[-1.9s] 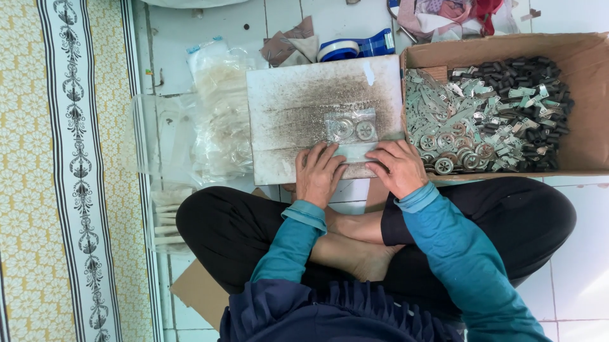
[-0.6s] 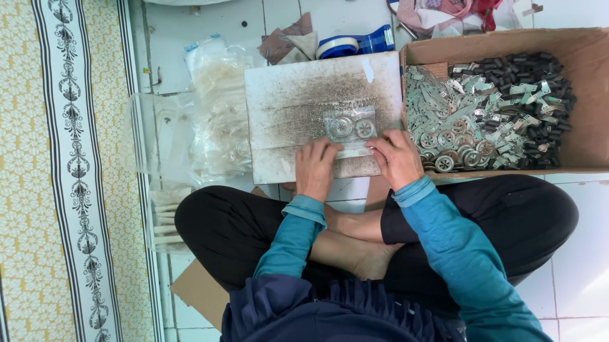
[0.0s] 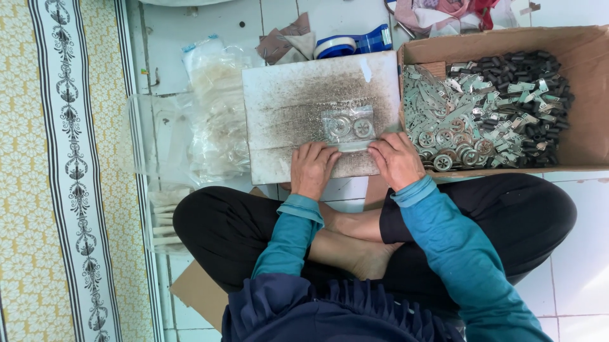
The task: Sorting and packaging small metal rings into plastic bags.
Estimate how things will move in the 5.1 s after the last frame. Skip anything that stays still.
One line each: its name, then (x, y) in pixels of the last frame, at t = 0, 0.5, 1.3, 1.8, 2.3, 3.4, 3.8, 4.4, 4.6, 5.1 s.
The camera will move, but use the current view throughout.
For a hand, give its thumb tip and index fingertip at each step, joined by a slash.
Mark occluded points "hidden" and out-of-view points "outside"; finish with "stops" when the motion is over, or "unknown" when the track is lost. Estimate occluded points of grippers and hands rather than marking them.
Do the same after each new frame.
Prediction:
left hand: (340, 152)/(334, 149) (335, 145)/(321, 147) (338, 145)/(332, 142) (334, 142)/(321, 146) (338, 146)/(337, 141) (356, 170)/(362, 143) stops
right hand: (369, 149)/(370, 144) (370, 140)/(379, 139) (372, 141)/(372, 136) (369, 134)/(377, 135) (368, 136)/(380, 136) (392, 27)/(380, 27) (384, 35)/(378, 36) (388, 34)/(383, 34) (405, 26)/(397, 16) (401, 32)/(398, 15)

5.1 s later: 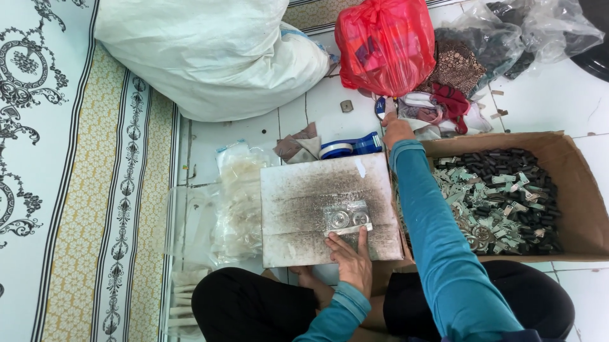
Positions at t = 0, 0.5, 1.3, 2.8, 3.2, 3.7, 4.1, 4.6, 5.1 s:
small clear plastic bag of metal rings: (347, 218) (346, 218) (347, 217) (344, 221) (342, 231) (206, 255) (183, 284) (198, 280) (192, 279)
left hand: (353, 253)/(362, 227) (353, 253)/(362, 226) (359, 251)/(361, 226) (334, 239)/(337, 232) (324, 225)/(329, 234) (191, 243)/(199, 239) (173, 283)/(178, 276) (186, 269)/(188, 265) (184, 280)/(178, 271)
right hand: (388, 137)/(384, 125) (393, 131)/(389, 124) (363, 177)/(358, 148) (355, 224)/(354, 208) (347, 241)/(345, 229) (218, 259)/(219, 253) (185, 288)/(196, 287) (197, 274)/(196, 271) (194, 270)/(196, 269)

